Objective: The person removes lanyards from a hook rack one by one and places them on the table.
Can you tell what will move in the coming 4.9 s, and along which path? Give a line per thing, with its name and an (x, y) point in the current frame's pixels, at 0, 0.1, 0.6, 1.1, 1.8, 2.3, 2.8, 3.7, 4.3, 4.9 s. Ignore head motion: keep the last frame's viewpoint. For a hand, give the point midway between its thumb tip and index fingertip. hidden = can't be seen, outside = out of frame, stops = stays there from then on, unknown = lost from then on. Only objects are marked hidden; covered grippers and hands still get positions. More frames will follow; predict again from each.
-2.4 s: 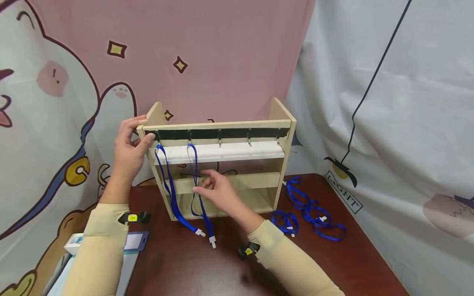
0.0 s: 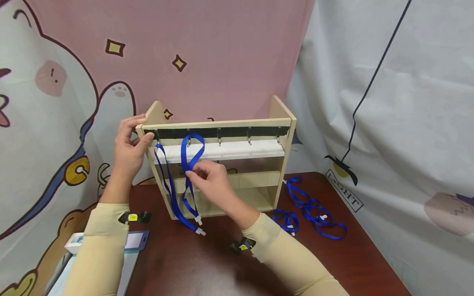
blue lanyard with white clip: (187, 173) (189, 172) (201, 180) (232, 180) (258, 195) (270, 201) (261, 206) (254, 222) (256, 228) (256, 230)
right hand: (193, 176) (196, 174) (208, 169) (239, 169) (268, 185) (280, 191) (271, 200) (267, 228) stops

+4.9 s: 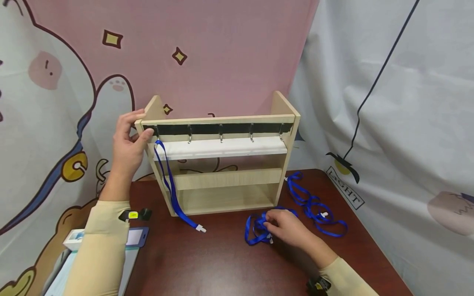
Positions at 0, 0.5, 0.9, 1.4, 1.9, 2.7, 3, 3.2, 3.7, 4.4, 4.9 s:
blue lanyard with white clip: (172, 188) (172, 188) (172, 188) (172, 188) (172, 188) (172, 188) (172, 188) (166, 181) (162, 180) (163, 179) (162, 175)
right hand: (272, 226) (265, 229) (259, 228) (258, 224) (248, 217) (179, 180) (170, 176) (166, 176) (162, 178) (167, 173) (168, 170)

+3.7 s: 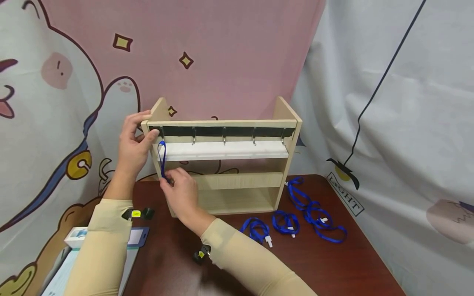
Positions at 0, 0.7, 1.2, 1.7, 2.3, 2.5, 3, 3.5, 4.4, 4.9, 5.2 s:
blue lanyard with white clip: (167, 179) (169, 178) (169, 172) (175, 196) (207, 189) (216, 190) (219, 204) (220, 217) (217, 240) (218, 243) (215, 244)
right hand: (165, 178) (171, 173) (172, 170) (178, 179) (210, 177) (218, 176) (225, 186) (225, 202) (226, 228) (223, 232) (221, 236)

